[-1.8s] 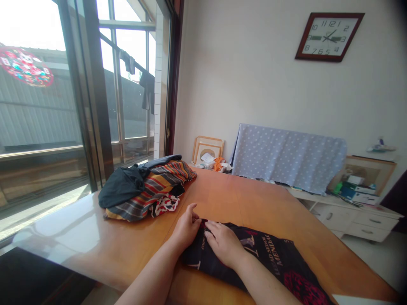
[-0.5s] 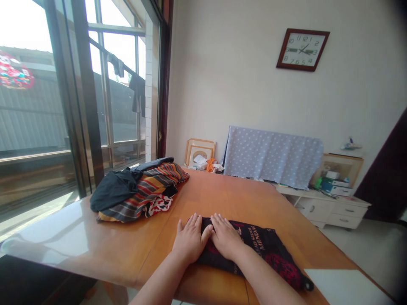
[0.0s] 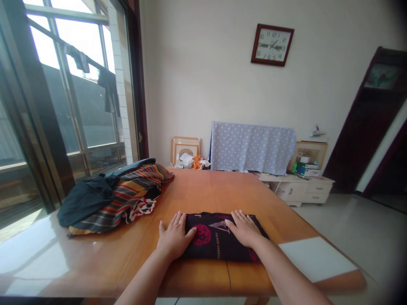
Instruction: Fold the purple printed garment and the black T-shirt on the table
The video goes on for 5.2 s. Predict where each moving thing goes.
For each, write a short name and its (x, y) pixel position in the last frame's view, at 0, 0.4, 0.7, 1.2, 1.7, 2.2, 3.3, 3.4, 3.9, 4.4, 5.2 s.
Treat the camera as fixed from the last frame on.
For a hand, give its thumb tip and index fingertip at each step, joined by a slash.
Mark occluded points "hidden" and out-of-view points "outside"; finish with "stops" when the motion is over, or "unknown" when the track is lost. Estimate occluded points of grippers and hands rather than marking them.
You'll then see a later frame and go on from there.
left hand: (195, 227)/(186, 215) (205, 225)/(200, 214) (208, 229)/(199, 216) (207, 230)/(200, 216) (207, 232)/(201, 217) (219, 226)/(214, 218) (279, 245)/(283, 251) (279, 246)/(284, 251) (261, 238)/(257, 241) (268, 256)/(257, 242) (270, 257)/(260, 239)

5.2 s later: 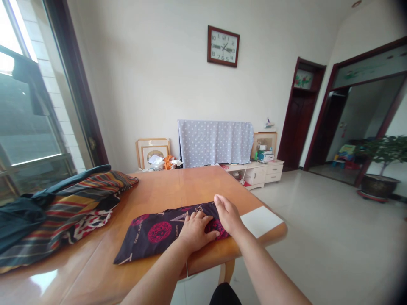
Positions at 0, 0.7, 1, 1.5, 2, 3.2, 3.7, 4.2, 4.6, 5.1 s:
left hand: (219, 234)/(214, 221) (199, 218)/(199, 216) (191, 218)/(190, 212) (190, 226)/(186, 213) (173, 222)/(170, 213) (170, 231)/(167, 218) (171, 230)/(167, 218) (186, 232)/(185, 218) (187, 235)/(186, 218) (188, 236)/(186, 218)

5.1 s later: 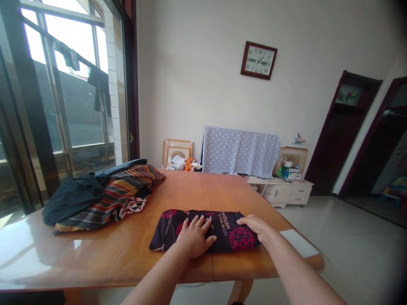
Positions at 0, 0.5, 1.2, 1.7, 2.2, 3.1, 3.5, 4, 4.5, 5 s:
purple printed garment: (205, 230) (201, 230) (188, 229) (185, 231) (177, 233) (176, 234) (177, 234) (183, 232) (181, 230) (180, 231)
left hand: (216, 238)/(213, 221) (217, 240)/(212, 222) (202, 251)/(209, 240) (174, 234)/(178, 232) (160, 230)/(165, 219) (157, 214)/(159, 215) (152, 214)/(158, 216) (180, 215)/(183, 210) (178, 222)/(178, 214) (176, 223)/(176, 212)
right hand: (239, 223)/(238, 223) (233, 213)/(230, 213) (201, 203)/(204, 200) (186, 207)/(189, 204) (168, 218)/(171, 214) (177, 217)/(176, 217) (173, 215)/(171, 209) (188, 206)/(188, 215) (181, 215)/(181, 212) (179, 225)/(185, 215)

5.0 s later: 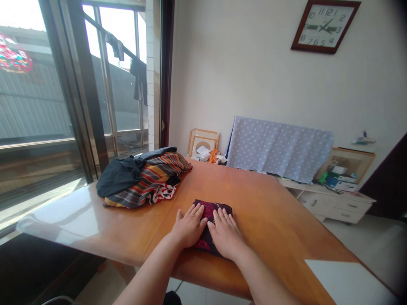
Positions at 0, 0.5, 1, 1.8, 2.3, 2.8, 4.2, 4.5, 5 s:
purple printed garment: (210, 228) (211, 227) (208, 230) (211, 231) (214, 233) (213, 230) (257, 243) (266, 203) (257, 243)
left hand: (207, 219)/(206, 207) (207, 218)/(206, 207) (188, 216)/(182, 226) (189, 226)/(184, 231) (217, 226)/(218, 217) (226, 243)/(219, 222) (244, 220)/(244, 210) (244, 207)/(247, 195) (226, 248)/(242, 240)
right hand: (210, 222)/(215, 211) (212, 221)/(215, 210) (221, 228)/(217, 223) (219, 250)/(216, 243) (242, 226)/(235, 224) unknown

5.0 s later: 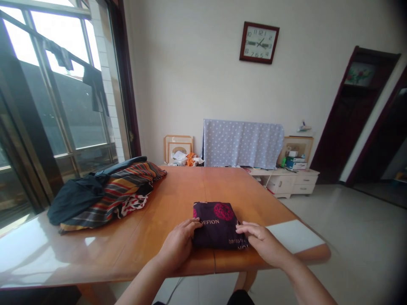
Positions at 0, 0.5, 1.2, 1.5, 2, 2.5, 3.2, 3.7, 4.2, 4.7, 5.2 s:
left hand: (191, 237)/(204, 227) (200, 209)/(194, 203) (202, 205)/(193, 197) (201, 206)/(196, 197) (201, 205)/(196, 199) (213, 209)/(214, 204) unknown
right hand: (248, 237)/(237, 231) (223, 209)/(219, 203) (216, 215)/(215, 207) (205, 213)/(202, 207) (201, 219)/(203, 208) (214, 212)/(214, 204) (215, 214)/(215, 205) (217, 214)/(217, 205) (237, 214)/(236, 210) (234, 230)/(233, 221) (247, 228)/(243, 218)

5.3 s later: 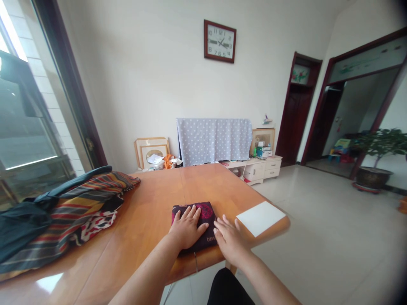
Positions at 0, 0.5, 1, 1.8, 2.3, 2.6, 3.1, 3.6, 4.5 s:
left hand: (208, 225)/(202, 210) (207, 224)/(201, 211) (204, 225)/(201, 211) (174, 212)/(172, 217) (186, 209)/(183, 200) (181, 213)/(180, 213) (178, 230)/(175, 220) (181, 236)/(185, 231) (174, 239)/(182, 231)
right hand: (218, 228)/(215, 220) (210, 221)/(208, 214) (200, 219)/(200, 211) (185, 234)/(186, 221) (200, 245)/(199, 238) (205, 234)/(204, 223) (211, 214)/(209, 208) (208, 239)/(205, 221) (216, 237)/(205, 225)

